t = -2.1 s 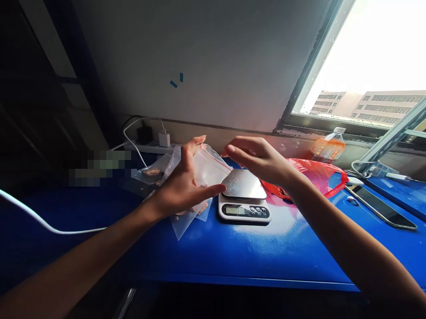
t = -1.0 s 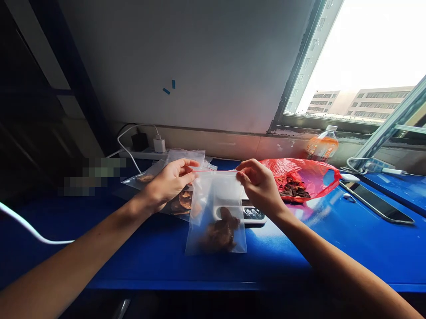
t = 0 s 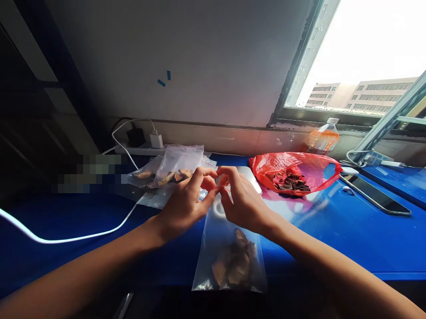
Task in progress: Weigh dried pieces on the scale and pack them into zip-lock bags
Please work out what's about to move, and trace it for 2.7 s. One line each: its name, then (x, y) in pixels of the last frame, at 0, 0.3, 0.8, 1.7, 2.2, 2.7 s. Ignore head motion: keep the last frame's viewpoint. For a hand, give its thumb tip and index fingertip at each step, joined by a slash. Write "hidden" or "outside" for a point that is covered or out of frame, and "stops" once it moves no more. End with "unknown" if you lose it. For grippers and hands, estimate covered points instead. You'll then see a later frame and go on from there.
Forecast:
clear zip-lock bag: (230, 243) (229, 242) (227, 215) (179, 165) stops
left hand: (219, 190)/(216, 178) (216, 188)/(216, 193) (208, 175)/(206, 178) (178, 134)/(173, 132) unknown
right hand: (226, 192)/(216, 177) (227, 191)/(217, 173) (237, 173)/(234, 162) (292, 161)/(291, 161) unknown

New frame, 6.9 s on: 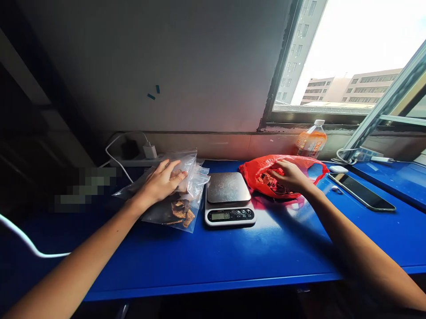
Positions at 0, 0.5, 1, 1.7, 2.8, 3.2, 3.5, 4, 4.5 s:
clear zip-lock bag: (176, 172) (173, 175) (170, 163) (213, 174) (211, 190) (212, 192) (210, 192) (214, 209) (213, 238)
left hand: (183, 172)/(179, 163) (169, 168)/(160, 152) (163, 158)/(153, 143) (192, 174)/(190, 161) (190, 175)/(192, 177) (191, 177)/(191, 174) (189, 177)/(188, 167) (192, 180)/(190, 178) (195, 191)/(204, 195)
right hand: (269, 171)/(269, 173) (268, 170)/(265, 170) (256, 177)/(253, 178) (217, 196)/(217, 194) (218, 200)/(220, 202) (219, 203)/(220, 200) (217, 202)/(218, 199) (217, 204)/(219, 205) (232, 185)/(231, 181)

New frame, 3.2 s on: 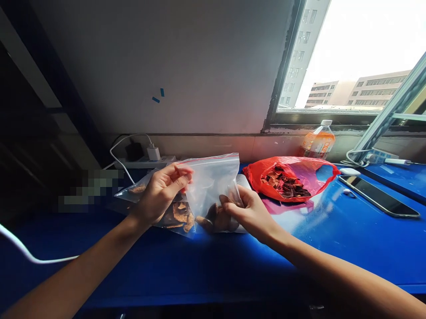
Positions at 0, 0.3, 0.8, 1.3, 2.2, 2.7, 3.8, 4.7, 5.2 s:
clear zip-lock bag: (214, 193) (212, 193) (217, 211) (216, 243) (213, 267) (210, 269) stops
left hand: (192, 177)/(193, 174) (191, 177)/(190, 167) (194, 181)/(192, 179) (197, 192)/(206, 196) (213, 209)/(217, 213) (215, 213)/(217, 219) (216, 215)/(221, 218) stops
right hand: (222, 205)/(224, 202) (220, 203)/(221, 200) (220, 206)/(222, 207) (235, 185)/(235, 181) (219, 214)/(220, 206) (220, 213)/(222, 207) (232, 211)/(230, 208) (221, 220)/(223, 209) (227, 217)/(227, 207)

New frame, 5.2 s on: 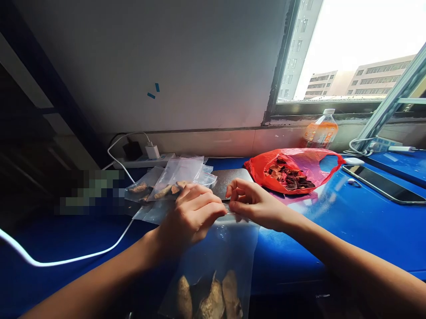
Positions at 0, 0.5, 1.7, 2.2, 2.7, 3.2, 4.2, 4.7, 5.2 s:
clear zip-lock bag: (214, 266) (214, 267) (208, 256) (204, 251) (222, 229) (192, 168) (331, 167) (292, 151) (322, 108)
left hand: (221, 210)/(225, 214) (221, 209)/(226, 215) (217, 201)/(216, 203) (212, 196)/(208, 193) (197, 188)/(195, 190) (150, 150)/(145, 148) (202, 187)/(200, 165) (201, 186)/(199, 165) (202, 189)/(206, 179)
right hand: (230, 211)/(230, 201) (235, 210)/(236, 205) (221, 202)/(236, 217) (224, 197)/(245, 210) (240, 171)/(239, 179) (220, 195)/(217, 196) (353, 172)/(363, 165) (296, 142)/(298, 138) (363, 73)/(352, 79)

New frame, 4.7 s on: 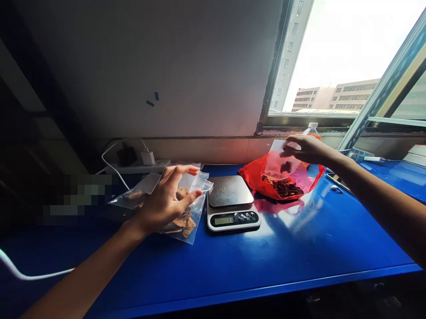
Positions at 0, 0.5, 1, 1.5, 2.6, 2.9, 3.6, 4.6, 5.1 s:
clear zip-lock bag: (283, 159) (307, 123) (239, 168) (240, 166) (210, 208) (227, 247) (239, 240) (221, 223) (254, 194)
left hand: (200, 193)/(198, 172) (202, 195)/(205, 185) (211, 195)/(209, 182) (207, 188)/(205, 196) (184, 173)/(180, 176) (216, 200)/(215, 208) (221, 198)/(225, 204) (206, 183)/(204, 186) (205, 188)/(203, 193)
right hand: (286, 151)/(288, 148) (338, 98)/(330, 101) (262, 158)/(262, 160) (264, 159)/(266, 163) (241, 193)/(239, 177) (236, 198)/(235, 177) (240, 202)/(234, 196) (250, 191)/(241, 196) (264, 165)/(266, 175)

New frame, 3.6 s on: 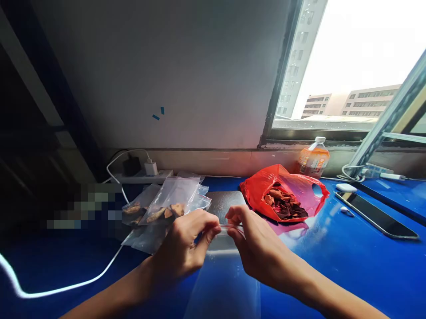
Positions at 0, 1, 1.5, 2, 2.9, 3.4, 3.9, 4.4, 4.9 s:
clear zip-lock bag: (225, 279) (211, 250) (248, 226) (294, 243) (355, 264) stops
clear zip-lock bag: (176, 249) (176, 249) (176, 249) (176, 249) (173, 233) (200, 247) (197, 262) (195, 270) (192, 277)
left hand: (214, 221)/(218, 229) (201, 202)/(200, 204) (200, 206)/(199, 209) (182, 195)/(176, 181) (182, 198)/(184, 175) (213, 212)/(222, 188) (212, 222)/(222, 207) (211, 220)/(218, 210) (213, 231)/(214, 233)
right hand: (234, 227)/(227, 220) (247, 211)/(238, 215) (261, 189)/(262, 199) unknown

